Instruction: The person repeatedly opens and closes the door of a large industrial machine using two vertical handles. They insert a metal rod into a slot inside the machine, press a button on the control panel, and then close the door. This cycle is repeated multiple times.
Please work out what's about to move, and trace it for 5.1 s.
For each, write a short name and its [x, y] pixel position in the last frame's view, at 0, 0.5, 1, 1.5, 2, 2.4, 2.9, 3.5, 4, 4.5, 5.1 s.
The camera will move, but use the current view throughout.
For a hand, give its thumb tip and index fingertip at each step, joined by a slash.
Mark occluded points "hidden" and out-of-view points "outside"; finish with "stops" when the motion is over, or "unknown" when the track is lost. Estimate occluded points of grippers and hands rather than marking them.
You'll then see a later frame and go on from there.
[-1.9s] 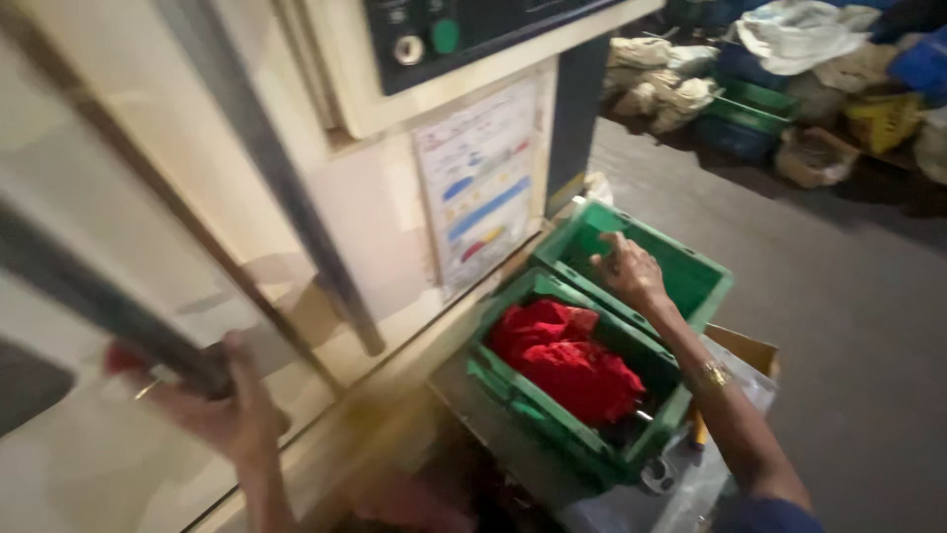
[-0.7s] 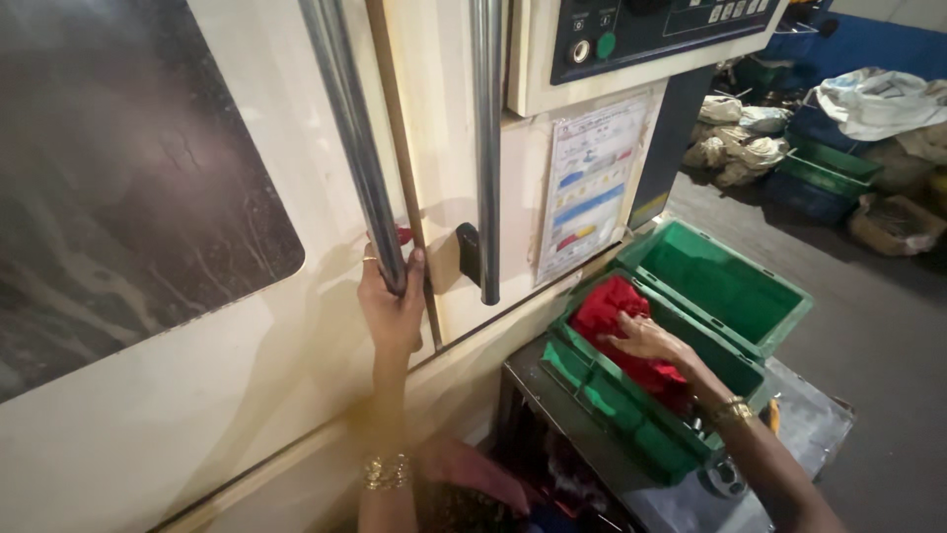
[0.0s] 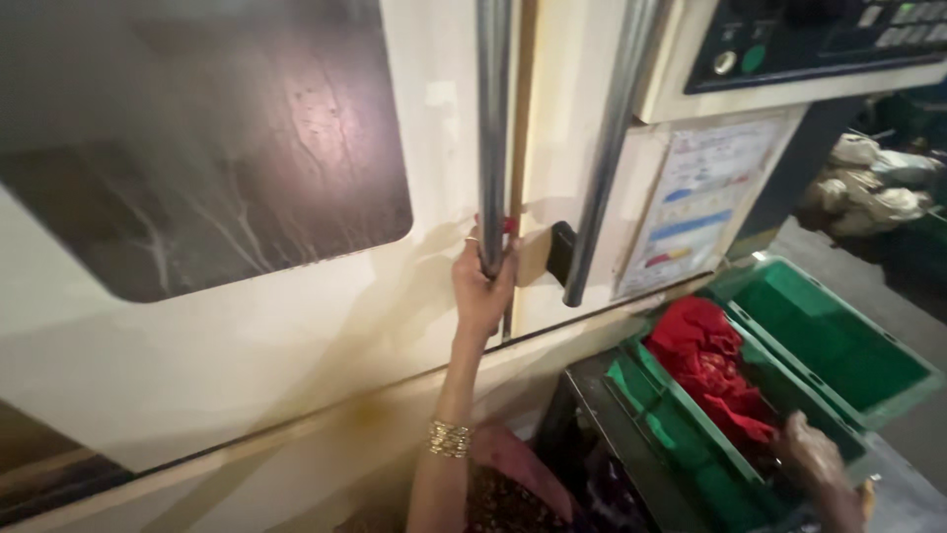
large cream sliding door with window: [289, 215] [279, 219] [353, 212] [351, 214] [336, 207] [317, 210] [296, 213] [287, 220] [278, 211] stops
short hollow metal rod: hidden [782, 365] [727, 342] [707, 333] [695, 318] [646, 324] [676, 274] [570, 196] [570, 201] [567, 204] [565, 206]
right hand: [760, 418]/[786, 412] [790, 385]/[799, 369] [752, 332]/[766, 312] [748, 319]/[736, 304] [712, 323]/[696, 318] [663, 320]/[644, 320] [678, 271]/[658, 270] [611, 176]/[575, 190] [623, 176]/[573, 195] [624, 180]/[566, 198] [623, 185]/[565, 199]

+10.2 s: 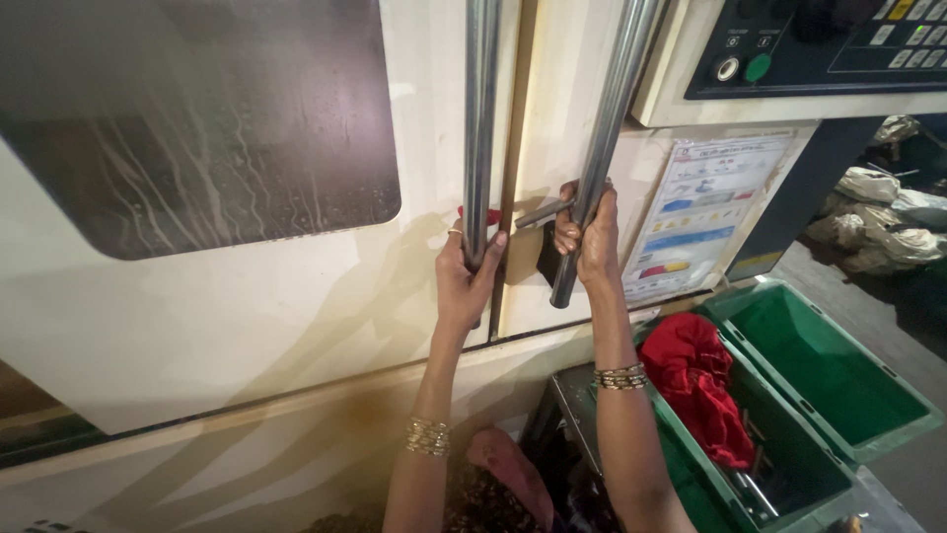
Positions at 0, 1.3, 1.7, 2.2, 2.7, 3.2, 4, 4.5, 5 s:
large cream sliding door with window: [278, 178] [261, 185] [262, 184] [268, 184] [268, 183] [271, 180] [267, 182] [233, 185] [119, 197]
left hand: [502, 235]/[491, 229] [502, 238]/[488, 221] [503, 240]/[491, 221] [503, 239]/[491, 222] [502, 237]/[489, 222] [503, 238]/[490, 227] [504, 237]/[489, 218] [477, 227]/[469, 218] [374, 237]/[372, 234]

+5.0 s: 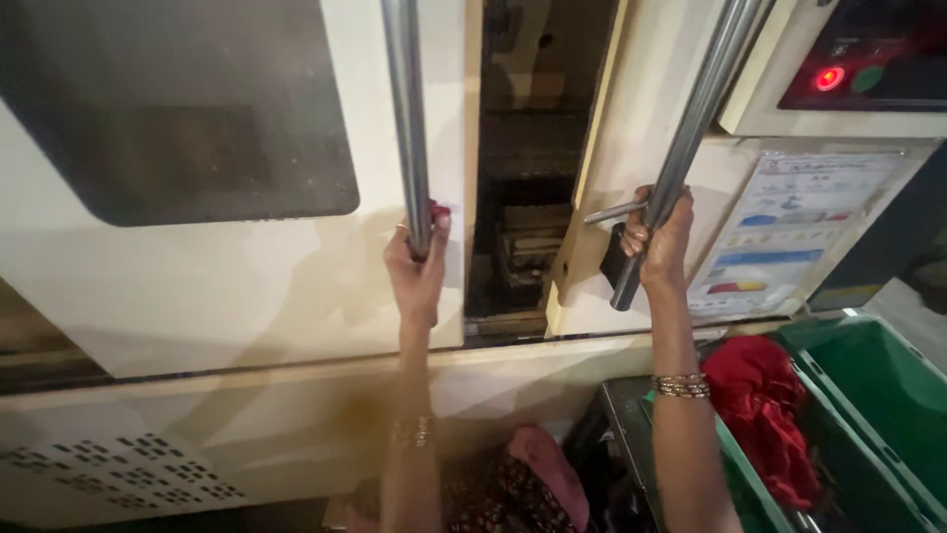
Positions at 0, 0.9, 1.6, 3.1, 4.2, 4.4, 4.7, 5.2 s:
large cream sliding door with window: [244, 166] [99, 173] [18, 203] [0, 167] [15, 158] [19, 163] [6, 164] outside
narrow cream sliding door with handle: [647, 166] [648, 161] [621, 170] stops
short hollow metal rod: [633, 207] [649, 215] [484, 261] [209, 165] [224, 176] [223, 177] [216, 176] [195, 180]
short shiny metal rod: hidden hidden [360, 120] [360, 120] [374, 119] [379, 120] [383, 124] [377, 118]
left hand: [444, 219]/[442, 216] [312, 188]/[311, 182] [372, 270]/[231, 183] [218, 148]/[125, 111] [223, 152]/[168, 131] [219, 153]/[157, 122] [215, 155]/[124, 110] [201, 166]/[90, 114]
right hand: [691, 188]/[639, 201] [691, 206]/[654, 208] [491, 243]/[477, 261] [371, 122]/[367, 135] [367, 112]/[368, 123] [381, 113]/[383, 124] stops

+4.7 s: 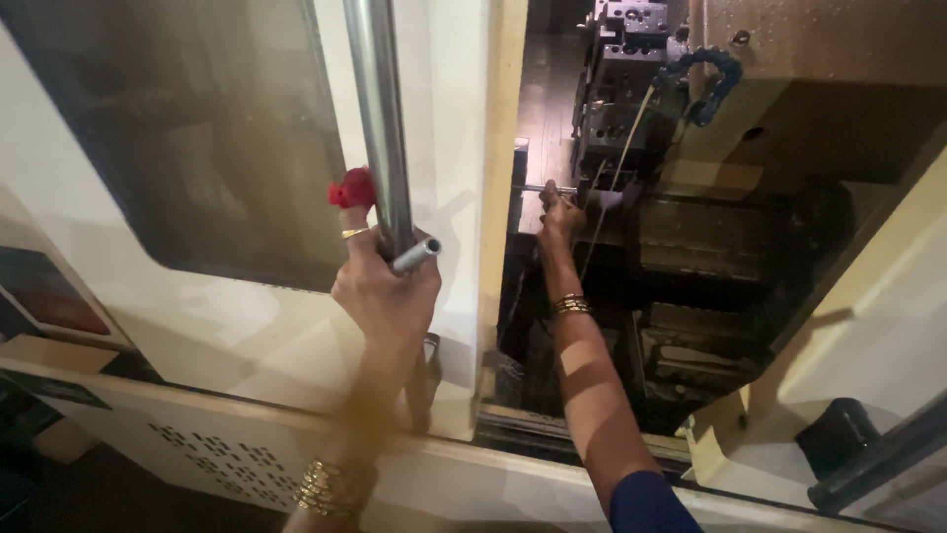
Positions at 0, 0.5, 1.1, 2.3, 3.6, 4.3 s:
large cream sliding door with window: [259, 225] [242, 227] [227, 225] [434, 264] [595, 235] [528, 257]
narrow cream sliding door with handle: [876, 336] [876, 336] [876, 336] [876, 336] [896, 292] [863, 317]
short hollow metal rod: [414, 255] [396, 255] [366, 253] hidden [735, 319] [703, 399]
short shiny metal rod: [549, 190] [546, 184] [551, 188] [593, 187] hidden hidden
left hand: [417, 232]/[358, 189] [402, 241]/[331, 191] [379, 235]/[311, 183] [427, 241]/[421, 222] [803, 302]/[746, 252] [701, 381]/[655, 328]
right hand: [549, 178]/[546, 189] [552, 176]/[549, 186] [555, 176]/[553, 189] outside outside/[845, 358] [836, 434]/[881, 398]

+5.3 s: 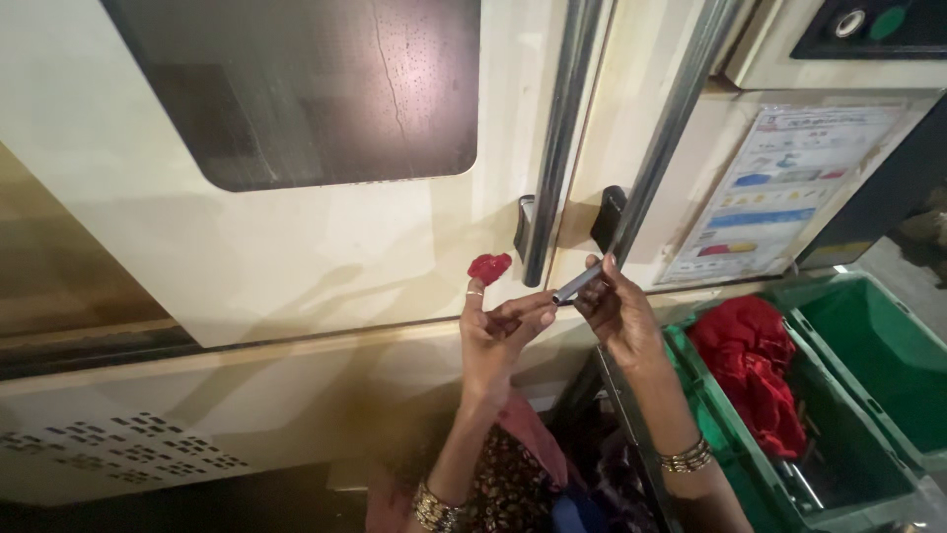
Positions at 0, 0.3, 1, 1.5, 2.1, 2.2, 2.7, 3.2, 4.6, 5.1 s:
short hollow metal rod: [579, 283] [581, 301] [666, 156] [640, 169] stops
left hand: [548, 310]/[502, 269] [558, 317]/[523, 268] [594, 175]/[568, 151] [579, 183]/[569, 176] [543, 178]/[557, 156] [542, 179]/[555, 155] [540, 179]/[556, 159] [538, 177]/[560, 166] [537, 180]/[558, 169] [537, 180]/[551, 160]
right hand: [611, 258]/[591, 261] [607, 272]/[577, 285] [676, 151]/[645, 158] [684, 153]/[633, 169] stops

